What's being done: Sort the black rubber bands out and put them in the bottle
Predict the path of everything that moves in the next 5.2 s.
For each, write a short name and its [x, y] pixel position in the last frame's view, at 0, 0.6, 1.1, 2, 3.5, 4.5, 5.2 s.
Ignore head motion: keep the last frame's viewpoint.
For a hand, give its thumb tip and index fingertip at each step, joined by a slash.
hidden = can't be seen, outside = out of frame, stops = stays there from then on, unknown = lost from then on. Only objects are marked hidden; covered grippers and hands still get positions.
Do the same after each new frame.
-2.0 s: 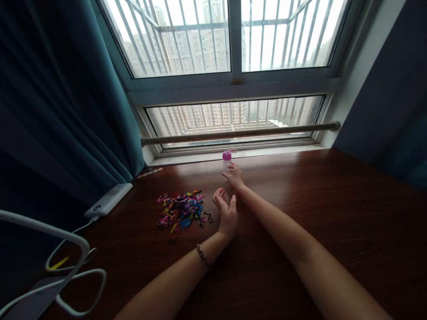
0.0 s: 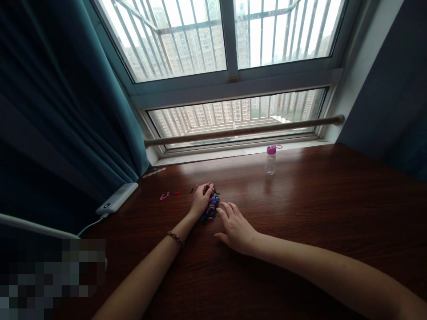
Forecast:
pile of colorful rubber bands: [210, 204] [230, 191] [232, 185] [234, 182] stops
left hand: [212, 187]/[212, 185] [214, 173]/[219, 172] [186, 237]/[174, 222] [192, 187]/[185, 189] [182, 184]/[180, 180] [195, 190]/[191, 185] [215, 197]/[214, 188]
right hand: [217, 236]/[215, 209] [231, 230]/[226, 216] [221, 212]/[213, 203] [244, 185]/[248, 173] [241, 190]/[238, 189] [249, 190]/[256, 182] [254, 186]/[254, 183]

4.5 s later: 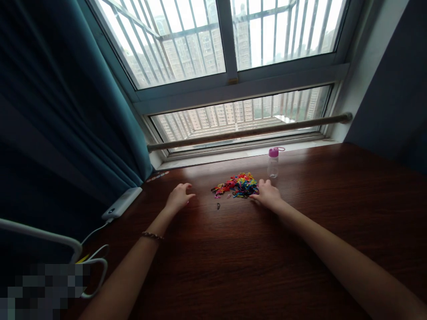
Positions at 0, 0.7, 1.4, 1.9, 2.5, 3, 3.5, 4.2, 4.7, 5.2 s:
left hand: [196, 195]/[193, 189] [217, 201]/[215, 192] [226, 190]/[225, 191] [227, 194]/[227, 194] [231, 183]/[232, 178] [234, 179]/[238, 177] [233, 180]/[236, 175] [235, 200]/[239, 190] [235, 203]/[240, 198] [232, 200]/[239, 196]
right hand: [251, 195]/[259, 186] [256, 190]/[257, 187] [258, 182]/[255, 177] [253, 186]/[252, 182] [252, 182]/[247, 182] [245, 176]/[242, 175] [248, 171]/[244, 176] [256, 193]/[250, 183] [258, 191]/[252, 186] [274, 173]/[277, 169]

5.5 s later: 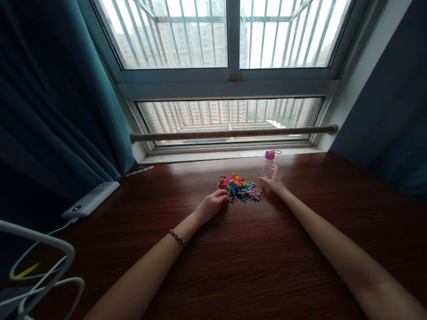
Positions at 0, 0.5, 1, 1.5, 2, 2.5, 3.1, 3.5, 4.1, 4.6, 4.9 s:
left hand: [226, 200]/[232, 198] [227, 202]/[230, 204] [230, 206]/[230, 203] [231, 204]/[228, 205] [222, 191]/[223, 189] [228, 198]/[231, 197] [229, 199]/[232, 200] [229, 199]/[231, 197] [230, 199]/[233, 197] [220, 192]/[220, 193] [223, 195]/[221, 196]
right hand: [261, 177]/[272, 165] [258, 177]/[268, 167] [260, 193]/[261, 187] [261, 190]/[260, 190] [263, 188]/[262, 187] [261, 190]/[260, 188] [260, 190]/[259, 190] [259, 194]/[262, 197] [259, 199]/[260, 198] [260, 194]/[262, 195] [261, 185]/[263, 185]

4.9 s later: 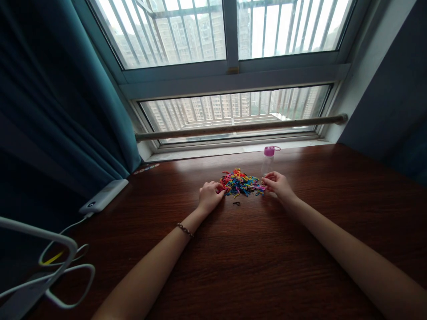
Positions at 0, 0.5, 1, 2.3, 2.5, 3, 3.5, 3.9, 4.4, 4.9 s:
black rubber band: [237, 204] [237, 204] [237, 202] [247, 225] [247, 225] [247, 225] hidden hidden hidden hidden
black rubber band: hidden hidden hidden [249, 213] [253, 220] [253, 223] hidden hidden hidden hidden
left hand: [225, 190]/[223, 191] [225, 190]/[224, 192] [224, 191]/[223, 192] [246, 211]/[249, 210] [249, 217]/[252, 217] [225, 190]/[226, 190] [226, 190]/[227, 190] [226, 187]/[227, 187] stops
right hand: [262, 179]/[265, 179] [247, 201]/[239, 198] [244, 205]/[239, 211] [255, 190]/[253, 191] [257, 190]/[254, 190] [252, 206]/[249, 205] [254, 194]/[251, 196] [255, 193]/[249, 192] [256, 190]/[249, 188] [253, 205]/[250, 201]

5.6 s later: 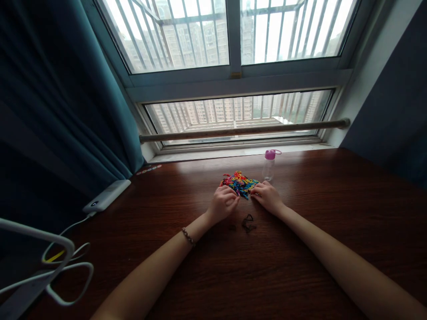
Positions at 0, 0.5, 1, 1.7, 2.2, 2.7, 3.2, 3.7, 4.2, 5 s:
left hand: [239, 201]/[239, 204] [232, 193]/[233, 193] [233, 193]/[234, 193] [240, 220]/[242, 218] [224, 187]/[224, 187] [223, 181]/[223, 180] [223, 182]/[225, 182] [222, 181]/[223, 178] [222, 180]/[223, 179] [236, 224]/[239, 222]
right hand: [252, 195]/[251, 196] [258, 184]/[257, 185] [254, 188]/[253, 190] [246, 216]/[242, 218] [246, 188]/[245, 190] [246, 188]/[244, 187] [250, 184]/[245, 183] [248, 185]/[246, 182] [251, 179]/[247, 178] [253, 179]/[251, 181]

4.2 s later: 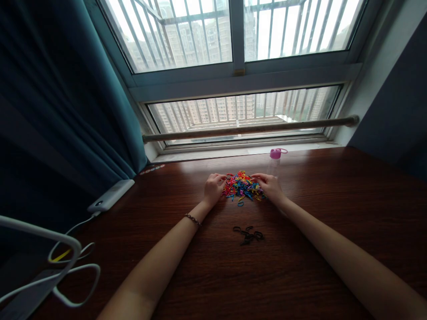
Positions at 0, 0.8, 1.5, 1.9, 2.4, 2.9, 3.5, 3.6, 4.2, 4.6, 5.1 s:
black rubber band: hidden hidden hidden hidden [223, 178] [239, 225] hidden hidden hidden hidden hidden
black rubber band: hidden hidden hidden hidden hidden hidden hidden hidden hidden [252, 172] [241, 211]
left hand: [226, 180]/[227, 179] [242, 226]/[244, 224] [224, 182]/[227, 182] [223, 181]/[227, 180] [225, 180]/[225, 178] [236, 222]/[241, 218] [224, 182]/[230, 180] stops
right hand: [256, 179]/[251, 178] [258, 179]/[255, 181] [247, 185]/[244, 183] [249, 181]/[245, 179] [250, 180]/[246, 179] [252, 180]/[248, 183] [252, 179]/[249, 183] [253, 178]/[250, 182] [252, 178]/[249, 183] [254, 174]/[251, 175] [245, 209]/[241, 210]

